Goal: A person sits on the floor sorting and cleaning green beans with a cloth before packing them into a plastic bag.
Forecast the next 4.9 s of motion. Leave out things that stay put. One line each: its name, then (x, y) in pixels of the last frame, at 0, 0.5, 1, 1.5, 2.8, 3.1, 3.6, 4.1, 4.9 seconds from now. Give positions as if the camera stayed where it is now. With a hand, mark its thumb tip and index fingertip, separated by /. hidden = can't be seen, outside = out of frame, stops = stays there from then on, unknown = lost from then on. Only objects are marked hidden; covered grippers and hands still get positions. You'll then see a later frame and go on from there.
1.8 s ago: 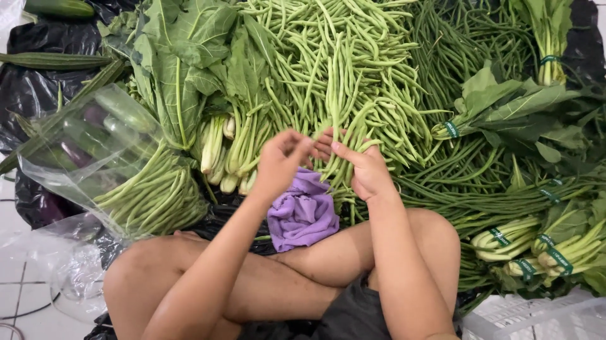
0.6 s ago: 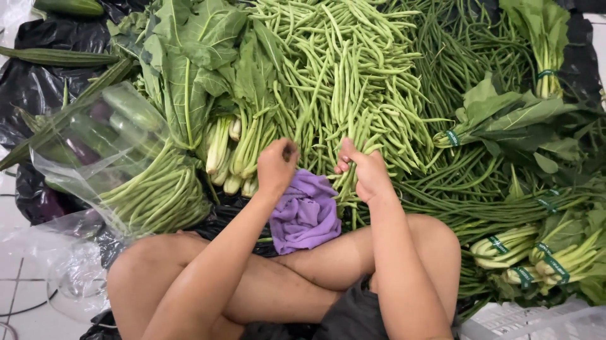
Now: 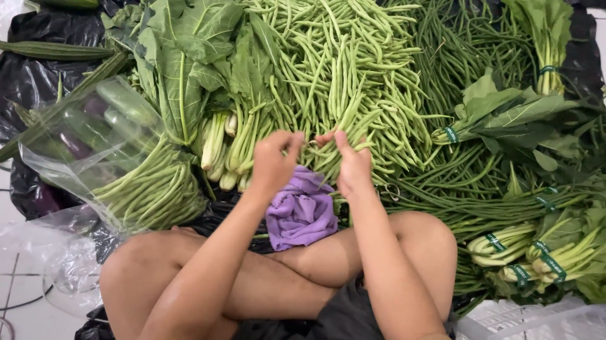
bunch of light green beans: (341, 147) (346, 157) (348, 153) (346, 152) (347, 150) (353, 150) (349, 158) (331, 152) (296, 161)
left hand: (306, 138)/(302, 146) (287, 158)/(287, 155) (297, 161)/(302, 162) (280, 131)/(282, 128) (301, 165)/(297, 158) (299, 135)/(298, 125) (330, 177)/(331, 172) (313, 193)/(312, 156) (294, 175)/(300, 160)
right hand: (340, 132)/(336, 132) (332, 135)/(333, 143) (340, 130)/(342, 138) (334, 133)/(338, 137) (339, 136)/(348, 127) (344, 131)/(349, 129) (340, 134)/(347, 135) (310, 161)/(315, 138) (281, 176)/(290, 145)

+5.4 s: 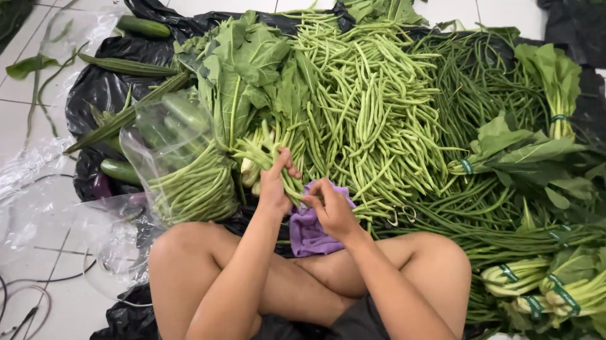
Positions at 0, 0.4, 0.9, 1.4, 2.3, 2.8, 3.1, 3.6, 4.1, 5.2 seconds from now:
bunch of light green beans: (269, 170) (286, 177) (315, 186) (332, 215) (276, 182) (307, 194) (292, 193) (294, 186) (334, 204) (314, 202)
purple cloth: (314, 225) (314, 225) (314, 225) (314, 225) (323, 217) (346, 204) (341, 207) (333, 209) (335, 192) (364, 205)
left hand: (285, 148)/(282, 161) (289, 154)/(291, 177) (333, 181)/(322, 198) (351, 217)/(345, 210) (274, 150)/(279, 169) (335, 193)/(322, 187) (309, 181)/(302, 182) (313, 180)/(302, 180) (335, 214)/(338, 203) (309, 166)/(321, 169)
right hand: (307, 195)/(309, 195) (304, 189)/(315, 190) (334, 165)/(335, 151) (323, 175)/(320, 176) (343, 179)/(342, 182) (397, 152)/(391, 154) (359, 181)/(366, 172) (338, 193)/(336, 186) (343, 166)/(344, 171) (311, 202)/(317, 178)

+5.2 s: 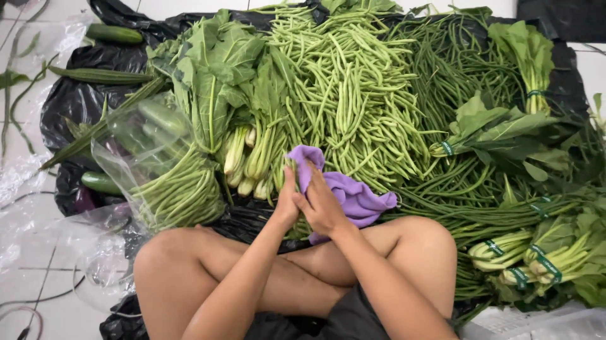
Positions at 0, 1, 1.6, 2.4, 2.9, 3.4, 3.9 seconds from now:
bunch of light green beans: (296, 194) hidden (283, 197) (292, 188) (299, 191) (288, 180) (284, 179)
purple cloth: (345, 194) (326, 187) (335, 185) (341, 192) (343, 193) (336, 179) (341, 195)
left hand: (288, 157)/(302, 160) (274, 164)/(288, 156) (263, 186)/(272, 178) (290, 174)/(294, 168) (301, 175)/(305, 169) (290, 156)/(292, 159) (285, 158)/(292, 163)
right hand: (292, 194)/(298, 169) (270, 217)/(272, 174) (279, 195)/(285, 159) (290, 177)/(288, 154) (303, 168)/(298, 154) (357, 146)/(358, 139) (293, 191)/(286, 175)

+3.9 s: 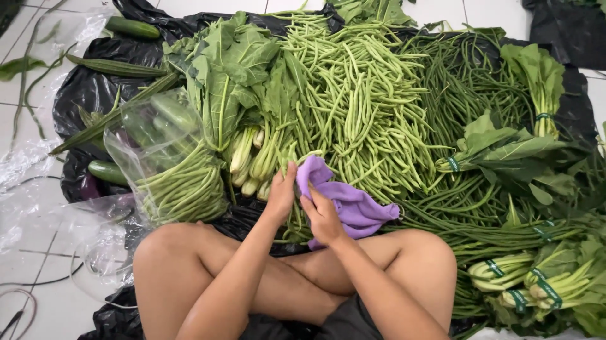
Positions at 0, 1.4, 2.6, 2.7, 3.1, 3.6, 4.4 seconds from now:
bunch of light green beans: (292, 184) (291, 182) (247, 173) (256, 173) (256, 170) (270, 161) (296, 167)
purple cloth: (348, 203) (348, 205) (328, 210) (331, 197) (324, 197) (338, 200) (342, 202)
left hand: (294, 163)/(301, 168) (308, 172)/(310, 177) (236, 151)/(242, 164) (242, 149)/(250, 162) (270, 155)/(275, 169) (285, 144)/(274, 153) (296, 162)/(295, 159)
right hand: (301, 196)/(295, 180) (293, 203)/(300, 208) (327, 177)/(319, 178) (352, 168)/(340, 165) (298, 213)/(284, 209) (287, 207)/(291, 199) (300, 193)/(293, 184)

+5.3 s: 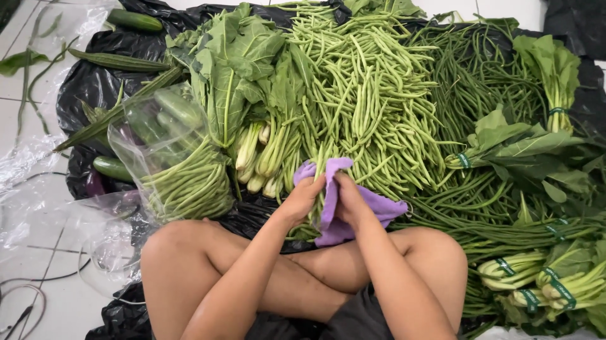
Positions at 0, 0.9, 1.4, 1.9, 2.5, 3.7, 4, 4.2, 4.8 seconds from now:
bunch of light green beans: (319, 184) (318, 175) (305, 174) (300, 177) (303, 174) (306, 183) (293, 178) (284, 176) (289, 173)
purple cloth: (352, 203) (350, 200) (356, 204) (359, 208) (359, 208) (362, 211) (357, 207) stops
left hand: (325, 173)/(330, 185) (328, 175)/(325, 182) (310, 182)/(310, 175) (302, 165)/(309, 167) (303, 168)/(314, 170) (319, 183)/(314, 170) (300, 170)/(295, 165) (294, 164)/(289, 163) (296, 164)/(296, 166)
right hand: (334, 171)/(322, 173) (356, 166)/(347, 160) (307, 182)/(299, 179) (311, 196)/(305, 175) (314, 202)/(306, 180) (324, 183)/(315, 194) (322, 187)/(314, 197) (313, 198)/(301, 188) (302, 198)/(301, 178)

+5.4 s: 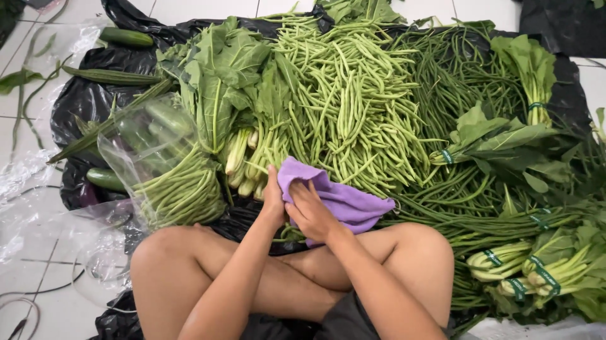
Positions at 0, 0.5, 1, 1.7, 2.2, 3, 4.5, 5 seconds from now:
bunch of light green beans: (275, 175) (284, 178) (273, 175) (294, 184) (305, 185) (311, 192) (315, 194) (305, 193)
purple cloth: (338, 198) (344, 203) (336, 200) (347, 205) (336, 202) (339, 210) (337, 211) (334, 203)
left hand: (272, 158)/(282, 173) (288, 169)/(293, 175) (267, 160)/(279, 162) (293, 176)/(302, 178) (315, 182)/(310, 190) (317, 197)/(325, 185) (323, 208)/(326, 207) (316, 192)/(316, 182)
right hand: (288, 203)/(281, 183) (299, 187)/(290, 174) (297, 207)/(283, 199) (303, 187)/(301, 169) (338, 165)/(325, 169) (313, 185)/(315, 174) (314, 178)/(321, 163) (356, 162)/(329, 165)

